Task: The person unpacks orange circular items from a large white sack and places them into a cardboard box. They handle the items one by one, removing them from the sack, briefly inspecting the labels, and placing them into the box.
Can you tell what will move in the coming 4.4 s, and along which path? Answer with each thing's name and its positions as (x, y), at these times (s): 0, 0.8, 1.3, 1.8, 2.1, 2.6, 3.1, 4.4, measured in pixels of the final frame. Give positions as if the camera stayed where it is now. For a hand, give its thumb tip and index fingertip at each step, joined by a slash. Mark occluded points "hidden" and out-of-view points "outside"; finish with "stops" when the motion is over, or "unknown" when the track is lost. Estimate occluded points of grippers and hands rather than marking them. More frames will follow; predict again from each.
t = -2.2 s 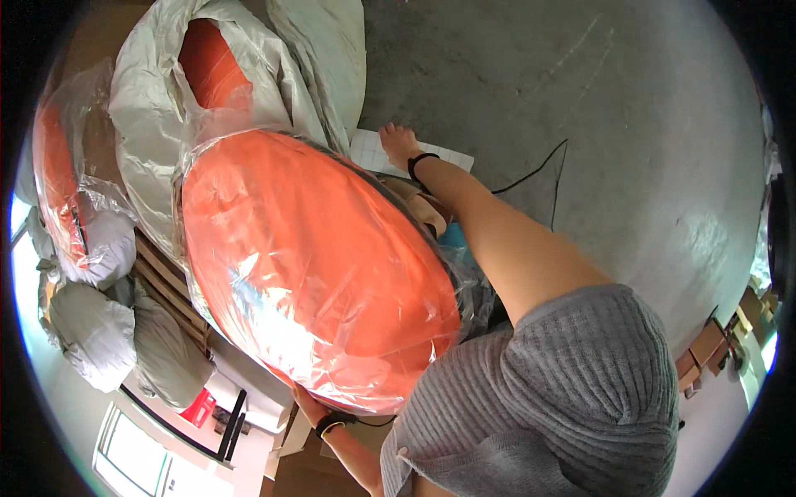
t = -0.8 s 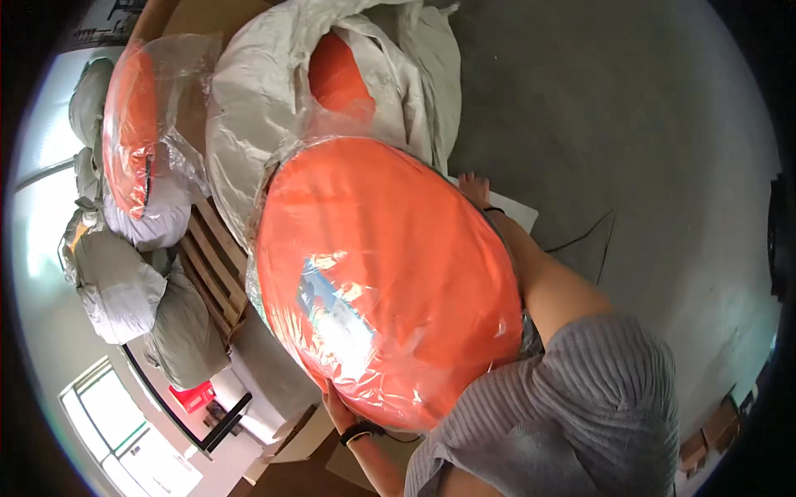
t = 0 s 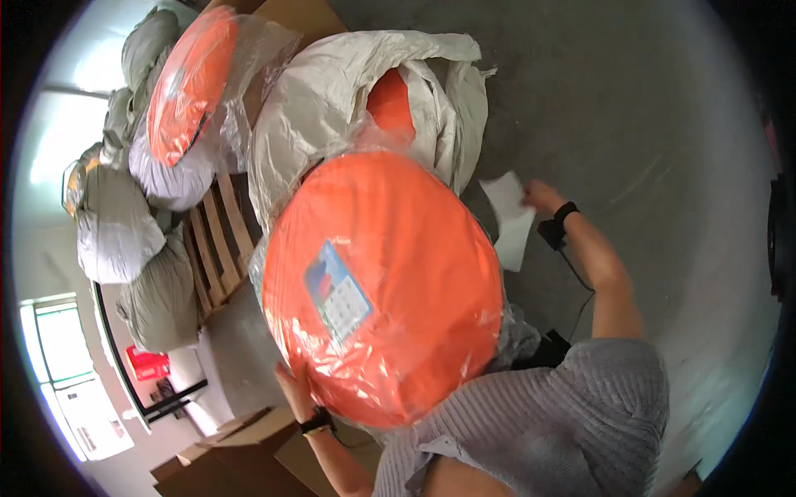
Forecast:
orange round bag in clear plastic: (382, 286) (369, 320) stops
white sheet of warning labels: (510, 220) (405, 337) (393, 379) (384, 335) (365, 331) (359, 339) (365, 335) (373, 340)
left hand: (301, 362)/(280, 360) (382, 390)/(348, 354) (324, 420)/(310, 405) (385, 408)/(331, 386) (375, 406)/(341, 386) (361, 399)/(348, 391) (369, 391)/(359, 381) (399, 405)/(383, 389)
right hand: (517, 192)/(516, 193) (444, 368)/(423, 370) (418, 393)/(384, 373) (364, 367)/(349, 349) (392, 381)/(370, 366) (385, 373)/(369, 361) (381, 370)/(372, 369) (344, 295)/(365, 284)

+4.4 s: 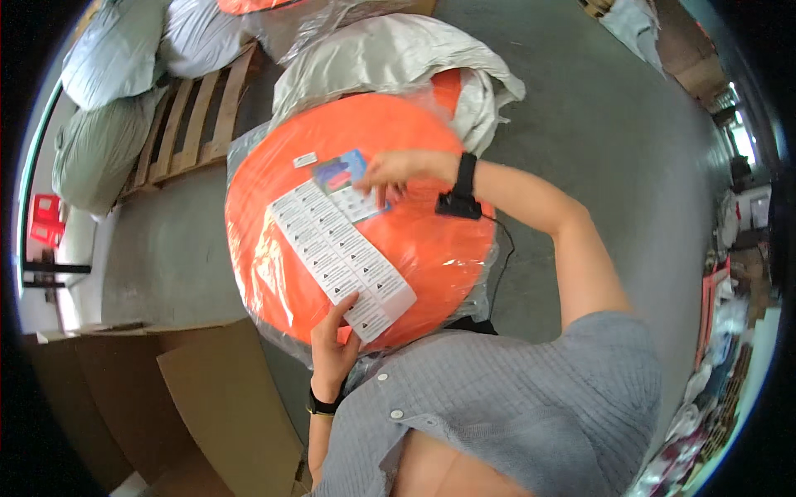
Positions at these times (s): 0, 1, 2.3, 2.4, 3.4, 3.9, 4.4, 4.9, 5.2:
orange round bag in clear plastic: (361, 221) (349, 229) (353, 239) (350, 239) (354, 243) (351, 257) (353, 263) (352, 261) (360, 251)
white sheet of warning labels: (342, 258) (488, 138) (478, 126) (478, 126) (478, 126) hidden hidden hidden hidden
left hand: (360, 327)/(356, 296) (379, 329)/(378, 290) (244, 292)/(256, 281) (229, 293)/(243, 278) (372, 292)/(363, 289) (372, 320)/(380, 304) (350, 304)/(355, 292) (352, 326)/(363, 305) (370, 325)/(383, 306)
right hand: (361, 187)/(374, 194) (502, 124)/(501, 118) (482, 232)/(468, 223) (494, 226)/(474, 215) (457, 230)/(450, 222) (438, 310)/(439, 301) (416, 325)/(418, 318) (413, 327)/(412, 317) (423, 319)/(427, 307)

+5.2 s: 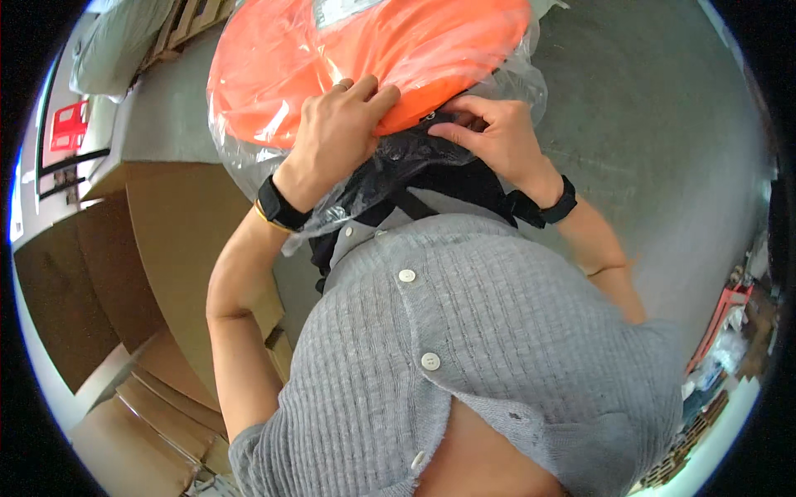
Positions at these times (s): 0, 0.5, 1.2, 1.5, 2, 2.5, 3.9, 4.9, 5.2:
orange round bag in clear plastic: (367, 47) (404, 25) (392, 37) (388, 40) (380, 40) (379, 44) (375, 54) (351, 52) (355, 52)
left hand: (366, 128)/(387, 98) (395, 100)/(399, 80) (443, 116)/(421, 92) (417, 82)/(406, 93) (424, 88)/(409, 86) (431, 90)/(436, 88) (401, 120)/(399, 111) (238, 87)/(255, 85) (251, 91)/(260, 89)
right hand: (445, 127)/(451, 112) (461, 98)/(470, 88) (501, 74)/(508, 67) (497, 75)/(504, 70) (493, 77)/(501, 71) (496, 77)/(503, 71) (457, 148)/(464, 136) (522, 26)/(500, 26) (533, 47)/(514, 34)

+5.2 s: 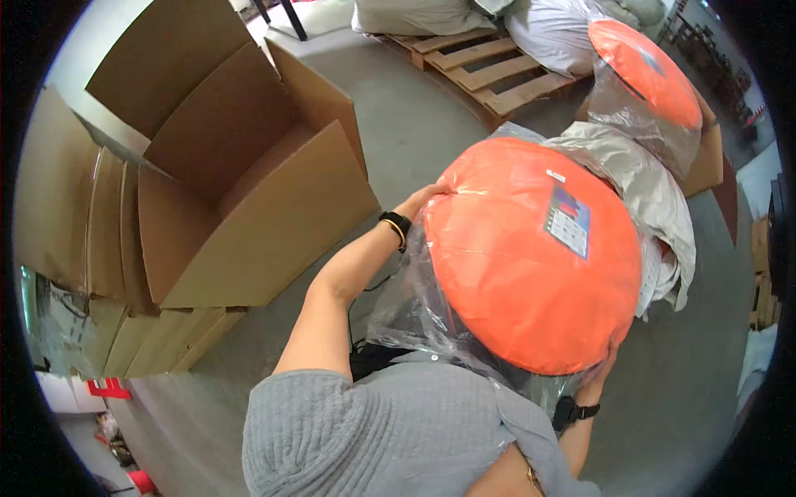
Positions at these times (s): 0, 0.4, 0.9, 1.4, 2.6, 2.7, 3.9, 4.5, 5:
orange round bag in clear plastic: (532, 255) (542, 238) (335, 44) (183, 125) (254, 183) (251, 186) (244, 192) stops
left hand: (452, 188)/(456, 194) (446, 131)/(454, 139) (101, 48)/(117, 21) (90, 131)/(93, 130) (199, 164)/(203, 172) (201, 164)/(205, 173) (193, 168)/(203, 178) stops
right hand: (614, 350)/(612, 330) (636, 349)/(636, 327) (584, 135)/(559, 126) (524, 112)/(502, 107) (601, 262)/(594, 261) (602, 265)/(595, 263) (595, 260)/(588, 259) stops

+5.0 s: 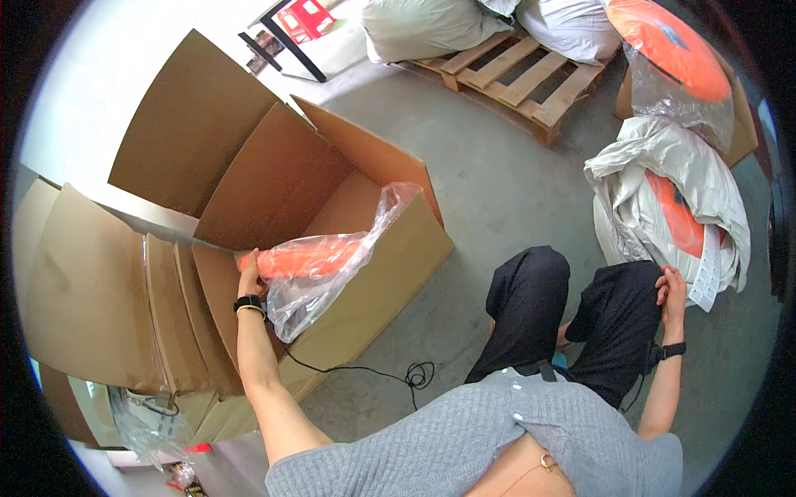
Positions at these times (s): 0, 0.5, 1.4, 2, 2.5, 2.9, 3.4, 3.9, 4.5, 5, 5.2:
orange round bag in clear plastic: (313, 261) (311, 261) (289, 203) (324, 204) (318, 222) (305, 219) (278, 212) (366, 206) stops
left hand: (257, 247)/(270, 251) (257, 246)/(269, 252) (234, 247)/(231, 238) (271, 238)/(280, 235) (281, 264)/(270, 251) (260, 258)/(252, 241) (242, 248)/(233, 235) (314, 260)/(328, 252) (561, 284)/(562, 281) (610, 256)/(608, 253) (656, 217)/(655, 210)
right hand: (670, 268)/(663, 267) (670, 268)/(663, 268) (672, 269)/(665, 268) (667, 264)/(661, 264) (665, 264)/(659, 264) (663, 262)/(656, 262) (664, 261)/(657, 262) (652, 254)/(645, 255) (685, 244)/(688, 239) (707, 267)/(715, 271) (704, 272)/(706, 273)

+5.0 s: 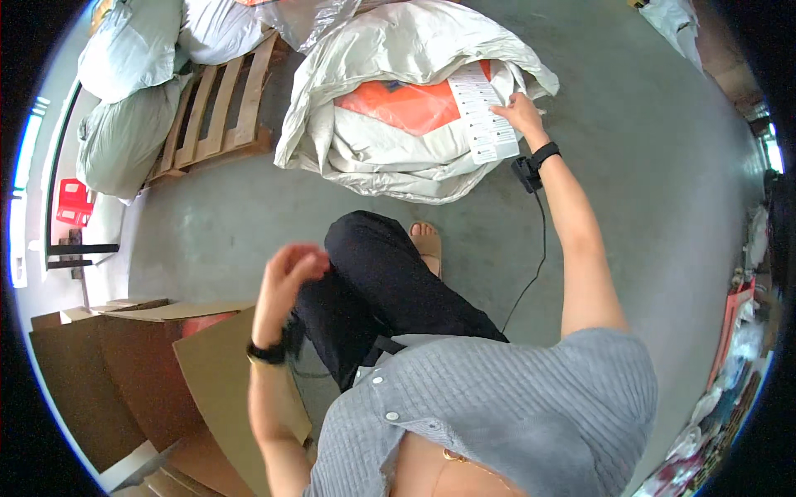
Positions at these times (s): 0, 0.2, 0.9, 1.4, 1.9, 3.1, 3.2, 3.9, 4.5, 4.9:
white sheet of warning labels: (483, 114) (485, 114) (522, 140) (518, 151) (516, 151) (527, 147) (543, 137) (487, 135) (496, 108) (492, 122)
orange round bag in clear plastic: (404, 104) (404, 104) (404, 110) (406, 110) (394, 118) (398, 84) (405, 72) (357, 203) (367, 216) (363, 216)
large white woven sack: (410, 102) (410, 102) (410, 102) (410, 102) (410, 102) (408, 97) (414, 89) (423, 63) stops
left hand: (314, 254)/(319, 246) (351, 153)/(352, 142) (396, 164)/(393, 162) (367, 128)/(366, 125) (329, 125)/(333, 124) (348, 74)/(352, 78) (355, 56)/(363, 58) (260, 304)/(268, 299) (237, 283)/(241, 282) (258, 250)/(268, 248)
right hand: (495, 108)/(512, 100) (497, 114)/(503, 111) (545, 140)/(536, 136) (543, 145)/(535, 140) (544, 154)/(538, 150) (553, 167)/(547, 161) (562, 160)/(556, 154) (511, 121)/(506, 115) (507, 92)/(503, 89) (500, 118)/(513, 125)

